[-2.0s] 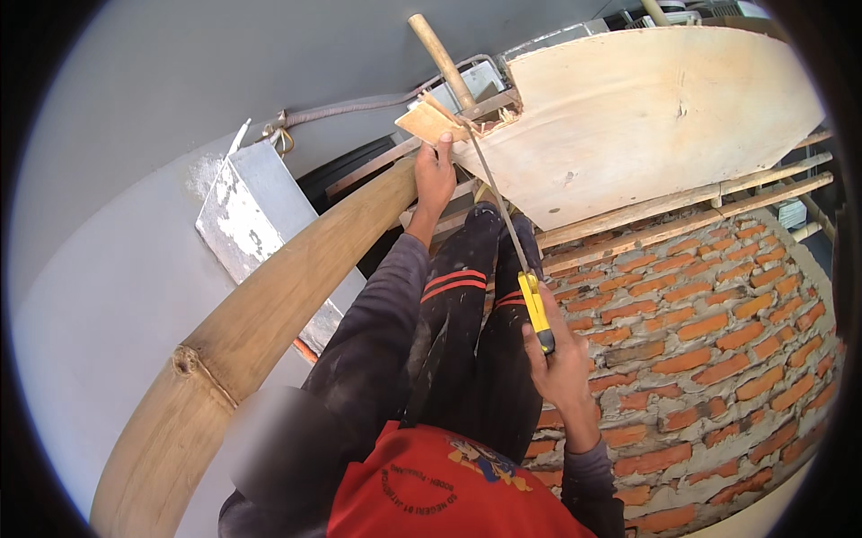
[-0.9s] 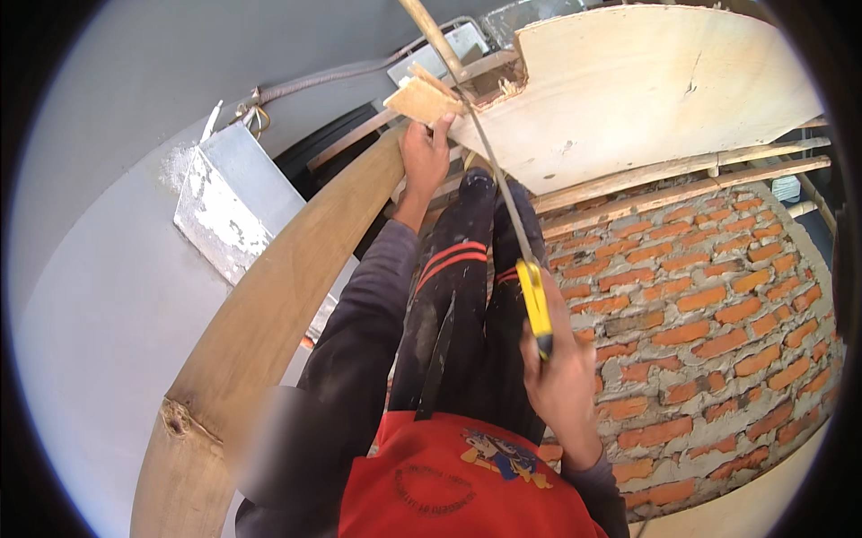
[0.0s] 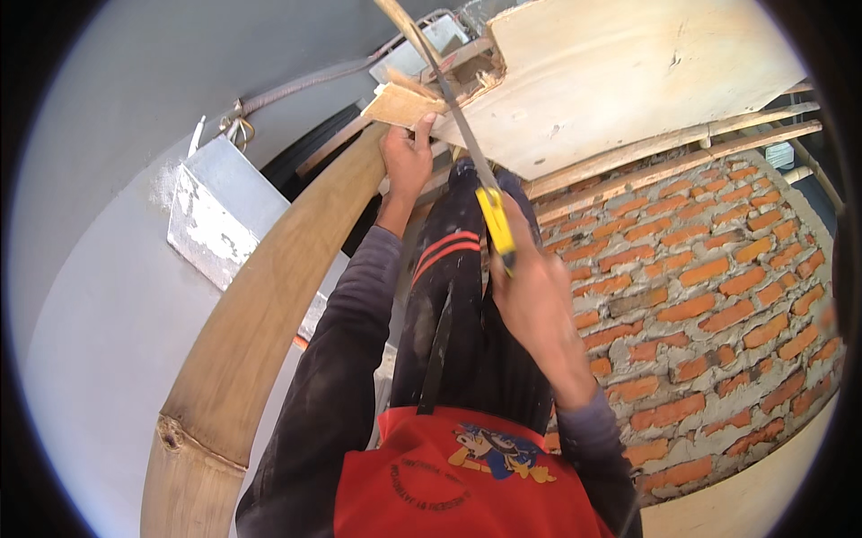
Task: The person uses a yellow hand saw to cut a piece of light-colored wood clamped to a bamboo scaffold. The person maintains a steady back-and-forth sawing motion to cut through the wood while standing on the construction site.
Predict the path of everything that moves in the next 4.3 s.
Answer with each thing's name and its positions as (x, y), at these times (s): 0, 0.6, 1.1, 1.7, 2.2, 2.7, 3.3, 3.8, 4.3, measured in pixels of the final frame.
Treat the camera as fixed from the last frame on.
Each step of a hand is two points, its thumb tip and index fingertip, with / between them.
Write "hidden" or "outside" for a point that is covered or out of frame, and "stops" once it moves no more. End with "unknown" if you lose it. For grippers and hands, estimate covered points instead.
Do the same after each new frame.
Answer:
yellow-handled hand saw: (488, 190) (581, 257) (551, 257) (557, 291) (547, 259) (544, 256) (525, 195) (617, 330) (630, 463)
small wood scrap: hidden hidden hidden hidden hidden hidden (466, 38) (395, 215) (361, 375)
left hand: (430, 116)/(425, 113) (454, 110)/(437, 98) (451, 105)/(438, 96) (474, 77)/(465, 51) (469, 66)/(464, 60) (463, 67)/(462, 62) (469, 50)/(458, 49) (440, 233)/(434, 237) (513, 436)/(514, 414)
right hand: (504, 273)/(515, 215) (589, 330)/(602, 286) (557, 320)/(579, 267) (554, 365)/(578, 317) (553, 329)/(570, 282) (547, 318)/(558, 274) (533, 256)/(541, 217) (622, 397)/(633, 344) (605, 490)/(639, 427)

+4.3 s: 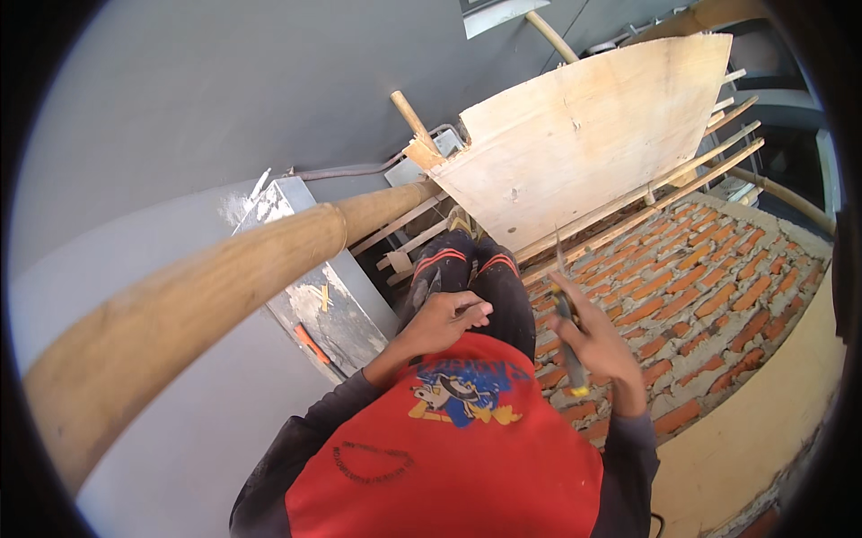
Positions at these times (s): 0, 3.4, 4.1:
yellow-handled hand saw: (563, 299) (307, 324) (309, 315)
left hand: (485, 308)/(486, 308) (359, 328)/(359, 334) (363, 325)/(359, 330)

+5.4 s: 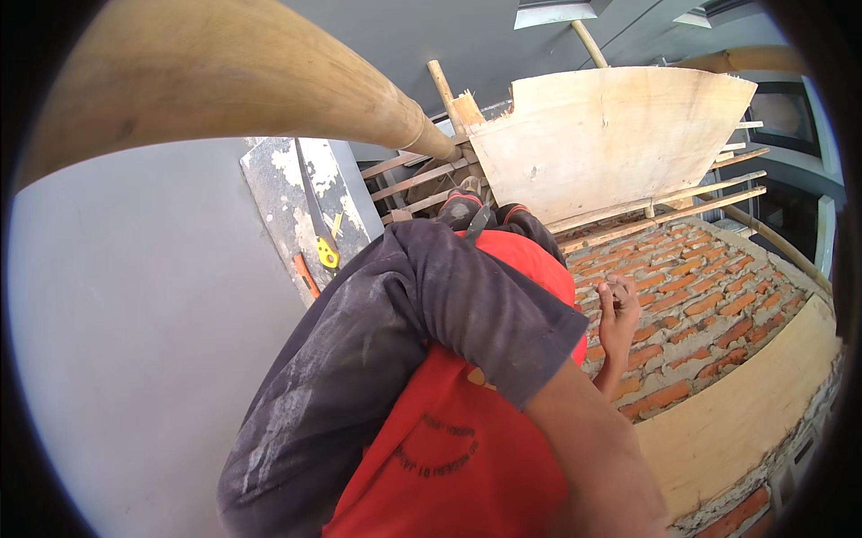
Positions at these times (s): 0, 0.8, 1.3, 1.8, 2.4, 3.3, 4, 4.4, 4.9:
yellow-handled hand saw: (321, 234) (321, 234) (321, 234) (322, 238) (319, 237) (336, 250) (462, 242) (515, 231) (567, 237)
left hand: (631, 532)/(653, 506) outside/(604, 525) (446, 246)/(444, 251) (339, 259)/(324, 266) (336, 255)/(331, 259) (320, 255)/(344, 247) (428, 216)/(441, 225) (503, 216)/(510, 230) (533, 245)/(532, 252)
right hand: (603, 281)/(600, 286) (573, 236)/(580, 239) (580, 257)/(581, 256) (607, 251)/(609, 251) (589, 254)/(590, 248) (511, 256)/(511, 241) (507, 250)/(516, 218) (502, 257)/(516, 227) (546, 276)/(556, 269)

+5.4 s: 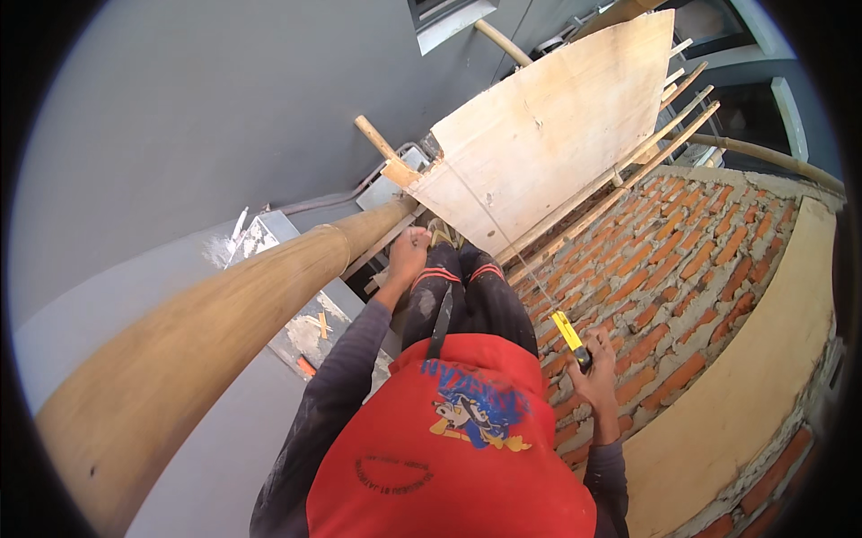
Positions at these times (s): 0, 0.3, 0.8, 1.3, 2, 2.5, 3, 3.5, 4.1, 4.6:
yellow-handled hand saw: (558, 312) (513, 241) (499, 222) (500, 224) (491, 205) (486, 209) (509, 229) (505, 225) (497, 210) (511, 218)
left hand: (432, 230)/(424, 228) (431, 198)/(418, 181) (438, 174)/(429, 170) (438, 170)/(426, 171) (438, 177)/(428, 172) stops
right hand: (568, 356)/(580, 350) (529, 276)/(539, 271) (513, 253)/(522, 245) (516, 255)/(523, 245) (506, 232)/(513, 231) (504, 242)/(511, 230) (526, 261)/(530, 246) (523, 257)/(530, 241) (516, 244)/(522, 230) (526, 246)/(531, 232)

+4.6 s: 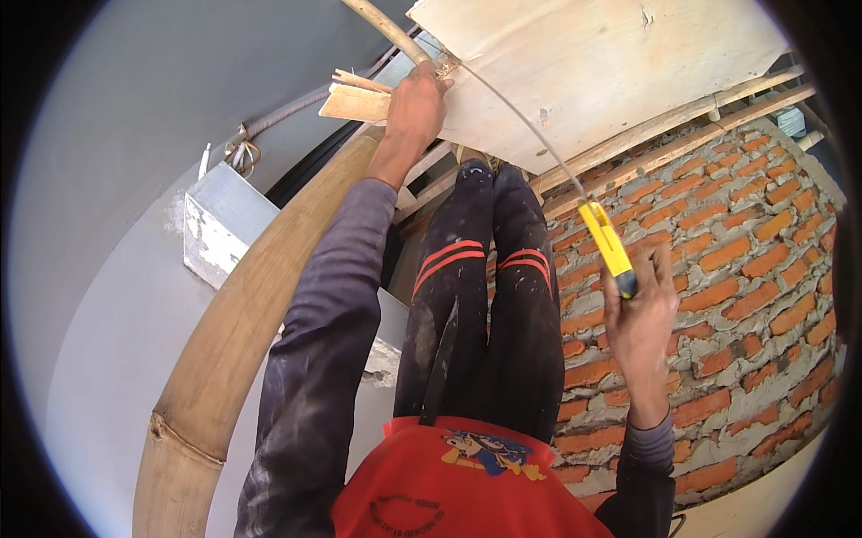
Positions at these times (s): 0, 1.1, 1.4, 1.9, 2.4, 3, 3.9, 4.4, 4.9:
yellow-handled hand saw: (587, 203) (569, 208) (561, 241) (566, 254) (541, 187) (553, 199) (578, 201) (584, 235) (560, 209)
left hand: (448, 85)/(430, 82) (450, 85)/(431, 74) (448, 77)/(437, 63) (447, 94)/(431, 84) (449, 103)/(435, 100) (449, 98)/(432, 98) (444, 94)/(430, 97) (453, 100)/(438, 105) (456, 110)/(441, 114)
right hand: (602, 270)/(619, 248) (591, 284)/(611, 268) (573, 310)/(593, 298) (573, 316)/(590, 309) (560, 258)/(574, 245) (576, 274)/(591, 256) (588, 284)/(607, 268) (599, 297)/(617, 282) (580, 270)/(596, 254)

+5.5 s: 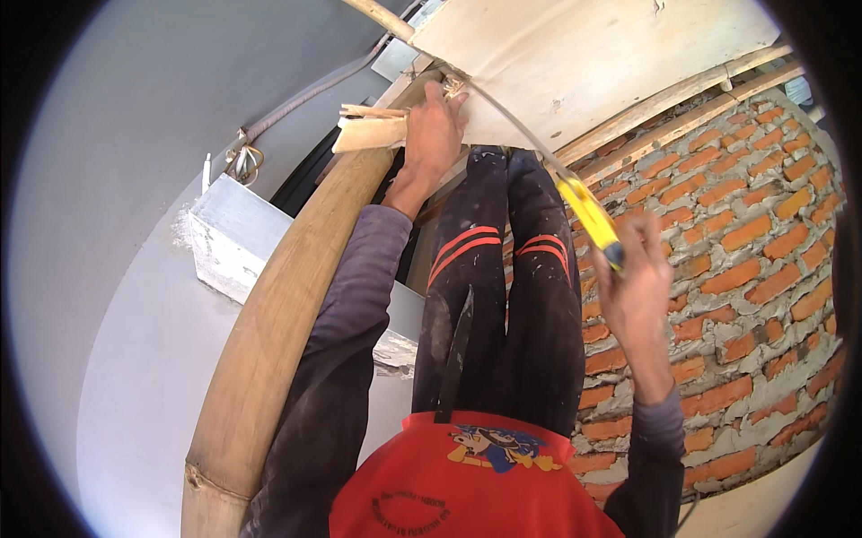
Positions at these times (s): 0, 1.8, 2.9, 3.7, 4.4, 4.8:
yellow-handled hand saw: (566, 180) (573, 195) (530, 152) (562, 174) (619, 264) (620, 310)
left hand: (468, 112)/(444, 99) (462, 102)/(441, 103) (462, 105)/(446, 108) (453, 92)/(440, 97) (455, 105)/(443, 98) (468, 152)/(456, 127)
right hand: (599, 256)/(614, 236) (606, 258)/(619, 243) (572, 218)/(583, 201) (599, 240)/(613, 221) (633, 315)/(647, 302) (618, 358)/(634, 355)

